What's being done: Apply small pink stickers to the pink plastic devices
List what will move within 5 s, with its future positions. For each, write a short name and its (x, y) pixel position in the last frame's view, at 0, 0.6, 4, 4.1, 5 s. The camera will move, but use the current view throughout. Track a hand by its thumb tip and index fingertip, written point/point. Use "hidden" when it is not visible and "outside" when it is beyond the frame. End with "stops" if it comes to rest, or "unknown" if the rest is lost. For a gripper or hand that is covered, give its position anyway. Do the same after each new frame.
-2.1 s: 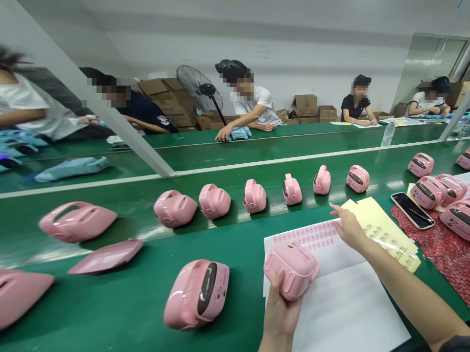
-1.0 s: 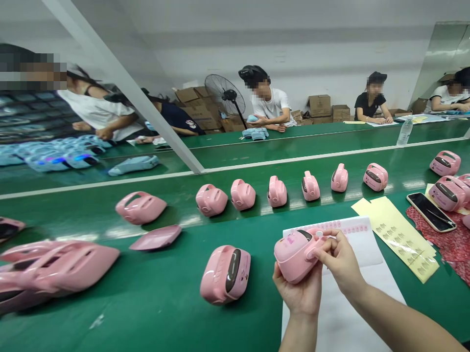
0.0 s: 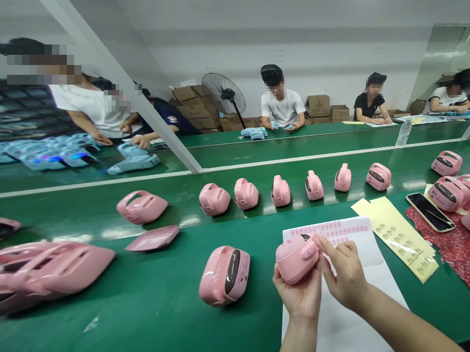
pink plastic speaker with handle: (297, 258) (322, 278) (427, 164) stops
pink plastic speaker with handle: (343, 178) (343, 178) (361, 174) (357, 177) (308, 257)
left hand: (284, 263)/(296, 240) (321, 311)/(298, 253) unknown
right hand: (323, 258)/(319, 235) (336, 256)/(324, 222) (372, 172)/(384, 158) (378, 177)/(387, 162) (380, 218)/(384, 223)

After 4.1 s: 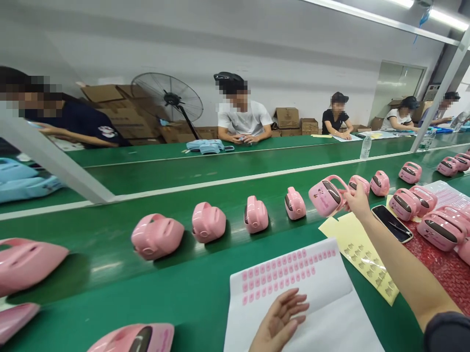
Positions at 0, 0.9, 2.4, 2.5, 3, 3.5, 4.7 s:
pink plastic speaker with handle: (327, 197) (265, 315) (263, 311) (268, 307) (283, 300) stops
left hand: (296, 315)/(300, 290) (228, 319)/(246, 289) (248, 290)/(250, 277) (255, 283)/(255, 273) (269, 283)/(258, 273) (269, 284)/(258, 276) (286, 298)/(277, 273)
right hand: (346, 195)/(354, 179) (353, 237)/(356, 243) (354, 240)/(359, 245) (349, 243)/(352, 248) (290, 295)/(296, 293) (293, 289)/(291, 293) (304, 281)/(300, 272)

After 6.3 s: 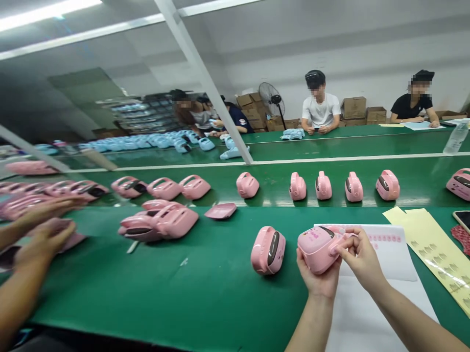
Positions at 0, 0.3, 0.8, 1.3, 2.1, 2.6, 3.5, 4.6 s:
pink plastic speaker with handle: (320, 248) (318, 249) (314, 250) (321, 250) (355, 279) (352, 282) (358, 284) (355, 287)
left hand: (301, 245)/(318, 233) (301, 247)/(313, 231) (301, 249)/(313, 230) (309, 244)/(318, 230) (349, 311)/(345, 247) (348, 310)/(338, 247) (358, 319)/(343, 249) (356, 318)/(342, 251)
right hand: (336, 246)/(344, 232) (340, 251)/(340, 230) (343, 259)/(334, 233) (353, 248)/(349, 221) (364, 273)/(345, 239) (365, 273)/(345, 236) (364, 272)/(352, 237) (361, 270)/(344, 232)

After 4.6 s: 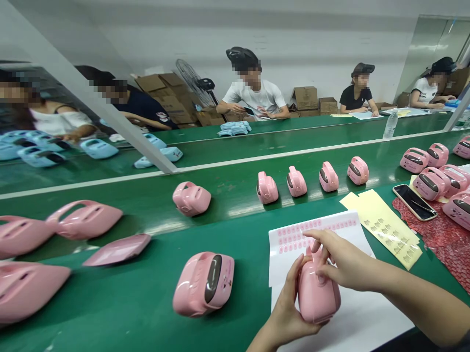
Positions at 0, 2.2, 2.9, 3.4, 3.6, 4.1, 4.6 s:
pink plastic speaker with handle: (318, 288) (397, 162) stops
pink plastic speaker with handle: (358, 171) (365, 168) (343, 202) (305, 260) stops
right hand: (321, 271)/(300, 236) (371, 165)/(378, 157) (345, 224)/(346, 221) (367, 217)/(368, 220) (368, 213)/(369, 218) (367, 217)/(368, 220) (357, 217)/(360, 224)

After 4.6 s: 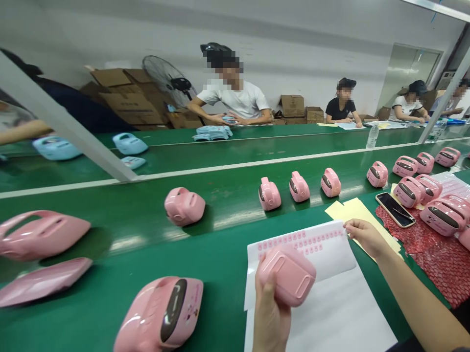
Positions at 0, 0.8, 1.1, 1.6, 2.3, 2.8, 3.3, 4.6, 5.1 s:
pink plastic speaker with handle: (287, 275) (290, 274) (280, 277) (268, 284) (273, 280) (272, 276) (261, 278) (266, 281) (268, 280)
left hand: (269, 264)/(268, 251) (279, 261)/(267, 250) (270, 269)/(267, 256) (243, 286)/(254, 261) (253, 284)/(257, 262) (252, 279)/(256, 261) (235, 289)/(254, 260) (250, 284)/(273, 256) (248, 282)/(261, 258)
right hand: (342, 227)/(345, 235) (300, 261)/(299, 267) (319, 234)/(313, 227) (306, 236)/(292, 227) (299, 232)/(289, 219) (302, 229)/(299, 224) (281, 272)/(292, 252) (286, 275)/(280, 261) (284, 274)/(279, 251)

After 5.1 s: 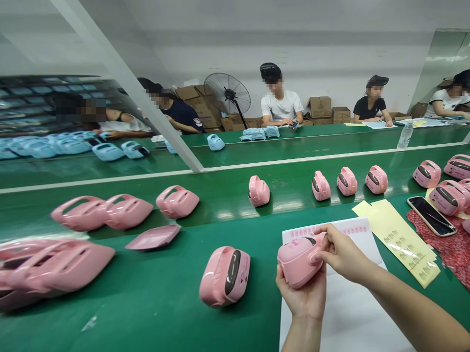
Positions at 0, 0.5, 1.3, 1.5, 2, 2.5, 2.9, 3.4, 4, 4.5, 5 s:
pink plastic speaker with handle: (301, 261) (298, 262) (296, 264) (298, 264) (309, 264) (326, 287) (325, 287) (325, 290) (326, 291) (328, 299) (334, 326)
left hand: (285, 260)/(294, 242) (282, 263)/(293, 242) (286, 265)/(300, 240) (288, 266)/(298, 246) (288, 269)/(302, 244) (324, 321)/(313, 254) (321, 320)/(311, 255) (319, 317)/(309, 258) (322, 325)/(312, 256) (322, 342)/(316, 256) outside/(342, 280)
right hand: (316, 259)/(312, 238) (319, 253)/(310, 242) (319, 269)/(314, 245) (322, 281)/(312, 261) (343, 238)/(342, 219) (332, 276)/(313, 239) (332, 275)/(316, 242) (333, 279)/(318, 256) (337, 285)/(332, 252) (338, 280)/(325, 251) (343, 297)/(313, 277)

